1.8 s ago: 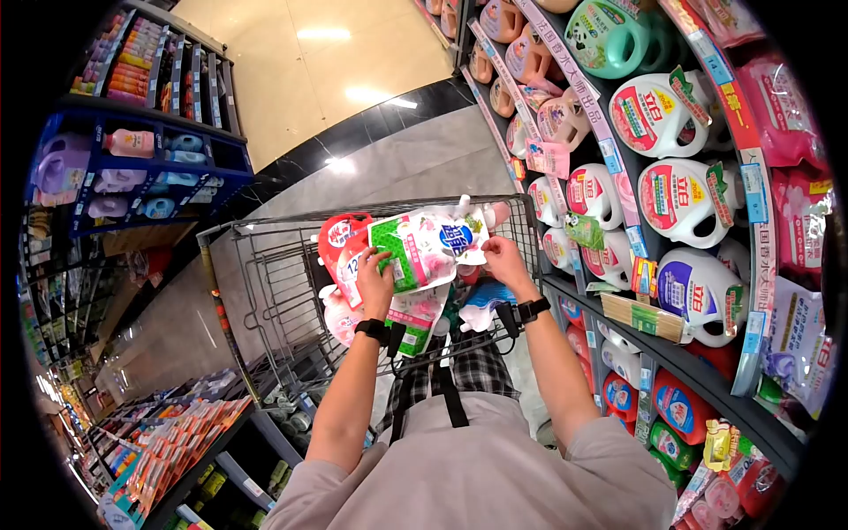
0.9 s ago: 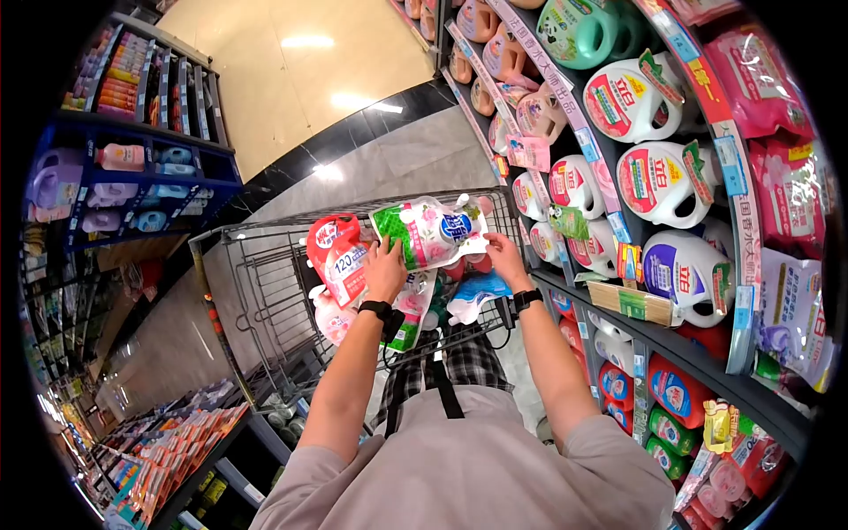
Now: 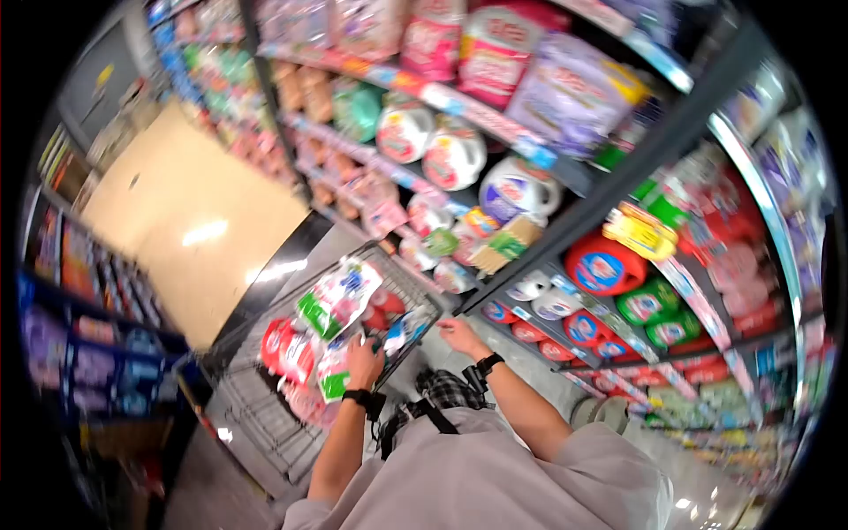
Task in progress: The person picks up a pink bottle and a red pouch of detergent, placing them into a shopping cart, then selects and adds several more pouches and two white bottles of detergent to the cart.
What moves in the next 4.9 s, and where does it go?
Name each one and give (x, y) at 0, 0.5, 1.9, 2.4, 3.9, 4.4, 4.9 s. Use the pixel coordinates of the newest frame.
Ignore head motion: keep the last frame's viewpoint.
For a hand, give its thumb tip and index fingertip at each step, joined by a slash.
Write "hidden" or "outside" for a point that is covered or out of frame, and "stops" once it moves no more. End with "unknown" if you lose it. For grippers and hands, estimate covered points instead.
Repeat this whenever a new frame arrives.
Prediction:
wire shopping cart: (307, 364) (321, 354) (304, 375) stops
lavender Liby pouch with yellow top: (572, 95) (572, 95) (567, 94) (558, 103) (456, 322) (367, 354) (384, 329)
left hand: (382, 347)/(374, 336) (461, 340)/(457, 329) (558, 111)/(524, 73) (556, 119)/(520, 79) (453, 345)/(422, 324) (348, 364)/(327, 351) (364, 347)/(346, 319)
right hand: (439, 328)/(436, 320) (512, 346)/(508, 338) (583, 159)/(614, 142) (597, 167)/(625, 142) (506, 329)/(499, 318) (392, 362)/(390, 356) (404, 365)/(401, 358)

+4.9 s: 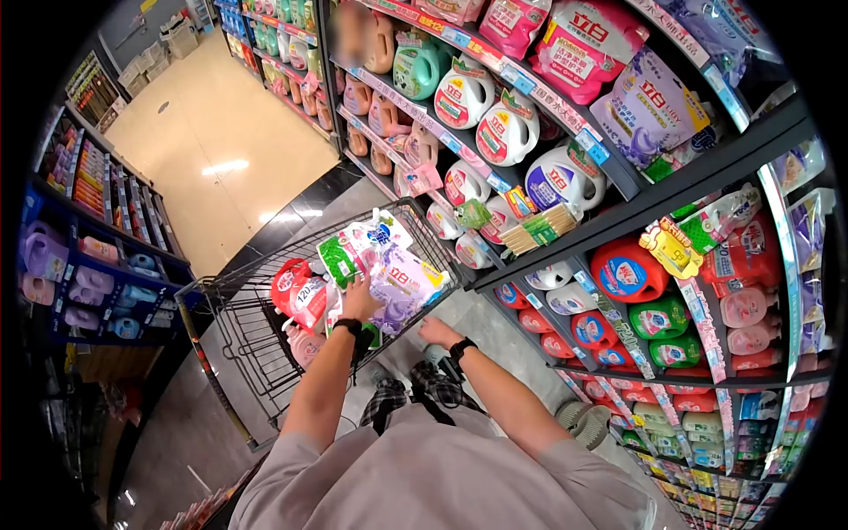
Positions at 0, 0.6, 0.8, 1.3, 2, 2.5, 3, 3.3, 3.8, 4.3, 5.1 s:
wire shopping cart: (318, 311) (329, 308) (331, 304) (308, 282) (268, 247) (292, 223) (367, 140) stops
lavender Liby pouch with yellow top: (403, 288) (353, 193) stops
left hand: (381, 301)/(368, 270) (356, 372)/(348, 373) (357, 368)/(347, 372) (338, 344)/(328, 349) (312, 289)/(303, 295) (312, 288)/(296, 291) (423, 232)/(415, 224) (522, 149)/(521, 138) (554, 61)/(542, 40) (554, 62)/(549, 50) (559, 56)/(558, 53)
right hand: (418, 327)/(415, 320) (441, 337)/(430, 303) (443, 331)/(428, 301) (421, 307)/(412, 276) (382, 289)/(385, 278) (447, 289)/(452, 285) (509, 267)/(508, 263) (561, 190)/(560, 181) (586, 80)/(611, 78) (586, 81)/(602, 81) (597, 81)/(603, 84)

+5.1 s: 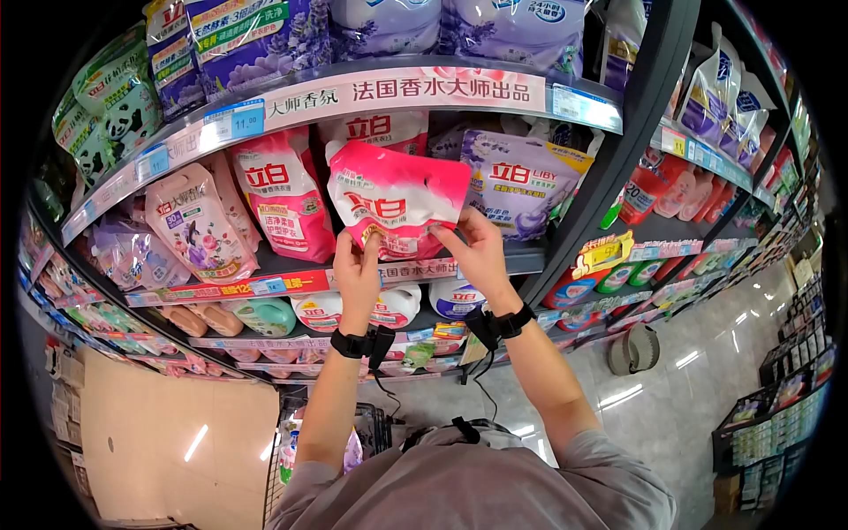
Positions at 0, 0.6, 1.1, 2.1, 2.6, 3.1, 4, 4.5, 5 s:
bright pink Liby detergent pouch: (395, 201) (447, 258) (408, 396) (322, 501) (292, 482) (314, 477) outside outside outside
left hand: (374, 232)/(369, 226) (396, 299)/(399, 296) (376, 423)/(381, 411) (318, 505)/(324, 503) (301, 492)/(303, 491) (329, 493)/(337, 494) outside outside (349, 478)/(332, 476)
right hand: (436, 228)/(441, 220) (486, 264)/(489, 263) (430, 372)/(437, 370) (324, 460)/(323, 463) (298, 452)/(301, 452) (334, 454)/(335, 452) (352, 523)/(348, 520) (373, 516)/(373, 512) (393, 470)/(393, 467)

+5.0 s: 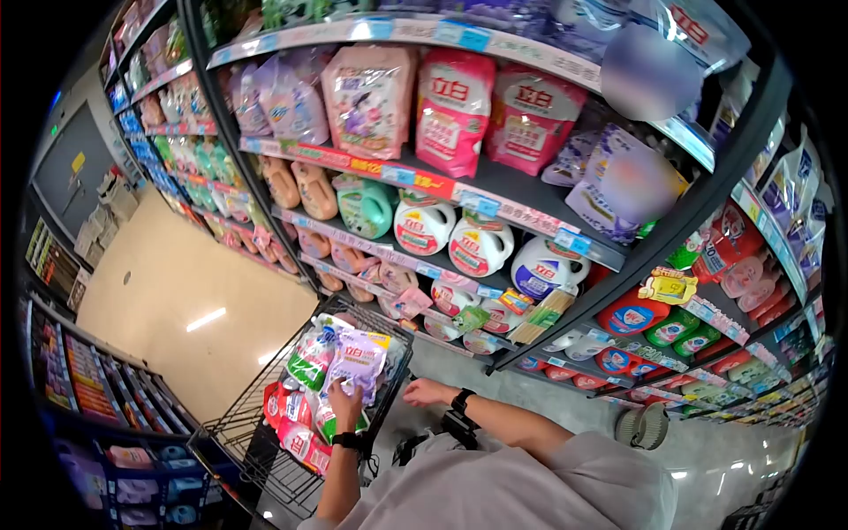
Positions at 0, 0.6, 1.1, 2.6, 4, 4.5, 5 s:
wire shopping cart: (305, 404) (305, 404) (305, 404) (305, 404) (305, 427) (304, 416) (280, 395)
bright pink Liby detergent pouch: (452, 113) (452, 113) (452, 113) (407, 321) (259, 389) stops
left hand: (358, 385)/(342, 376) (471, 259)/(459, 243) (439, 153)/(425, 137) (392, 340)/(379, 335) (340, 474)/(340, 473) (340, 471)/(339, 472) (313, 457)/(312, 459)
right hand: (403, 396)/(403, 395) (496, 279)/(488, 277) (479, 140)/(496, 125) (431, 311)/(436, 322) (374, 411)/(365, 394) (388, 413)/(364, 397) (355, 395)/(339, 383)

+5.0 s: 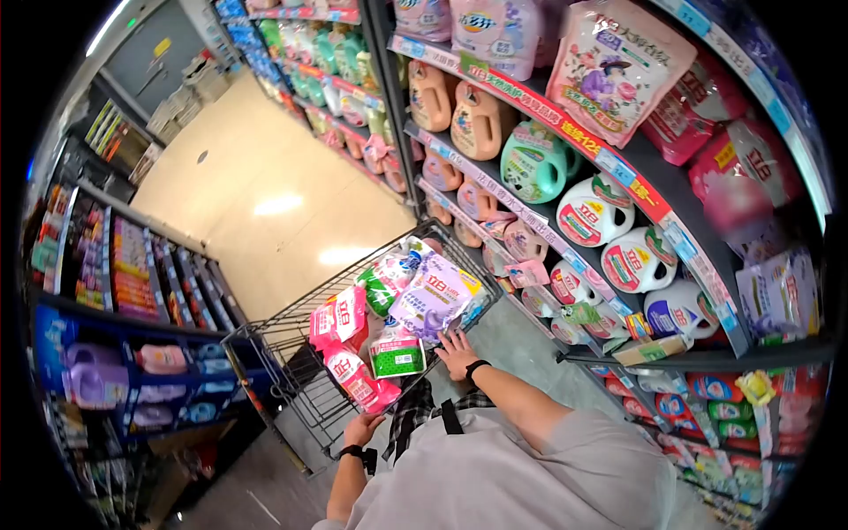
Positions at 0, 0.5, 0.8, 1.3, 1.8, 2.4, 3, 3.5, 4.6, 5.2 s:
wire shopping cart: (364, 338) (328, 302) (325, 279) (313, 268) (323, 252) (317, 257) stops
pale pink floral detergent pouch: (617, 70) (617, 70) (617, 70) (617, 70) (617, 70) (616, 65) (615, 92) (612, 117) (422, 224) (324, 250)
left hand: (383, 415)/(379, 415) (340, 366)/(340, 365) (329, 348)/(321, 342) (319, 334)/(309, 327) (418, 276)/(413, 261) (577, 98)/(557, 53) (579, 103)/(572, 67) (583, 131)/(585, 116) (401, 247)/(391, 228) (311, 250)/(309, 244)
right hand: (452, 365)/(438, 345) (406, 343)/(397, 313) (411, 346)/(417, 336) (449, 336)/(454, 333) (507, 263)/(509, 256) (629, 127)/(665, 121) (602, 112)/(635, 110) (620, 143)/(656, 135) (423, 254)/(436, 229) (323, 257)/(330, 248)

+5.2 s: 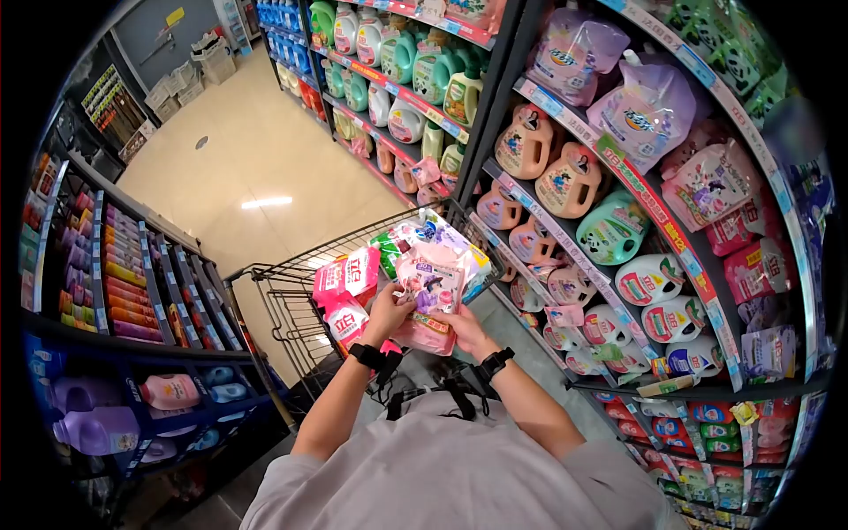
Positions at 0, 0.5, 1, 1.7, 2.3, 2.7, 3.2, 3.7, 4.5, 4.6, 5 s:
lilac spouted detergent pouch: (645, 111) (645, 111) (645, 111) (645, 111) (645, 111) (645, 111) (645, 111) (645, 109) (638, 133) (631, 151) (613, 200)
left hand: (415, 299)/(404, 289) (403, 296)/(401, 286) (413, 324)/(398, 295) (431, 325)/(421, 292) (517, 336)/(520, 306) (549, 329)/(555, 300) (624, 209)/(618, 174) (632, 135)/(611, 81) (631, 140)/(627, 114) (618, 149)/(618, 126) (582, 211)/(575, 177)
right hand: (433, 309)/(433, 297) (408, 322)/(409, 322) (437, 307)/(433, 316) (492, 353)/(487, 354) (555, 348)/(541, 347) (566, 349)/(556, 348) (618, 269)/(614, 263) (653, 146)/(682, 142) (649, 156)/(671, 145) (650, 162)/(667, 149) (606, 223)/(627, 198)

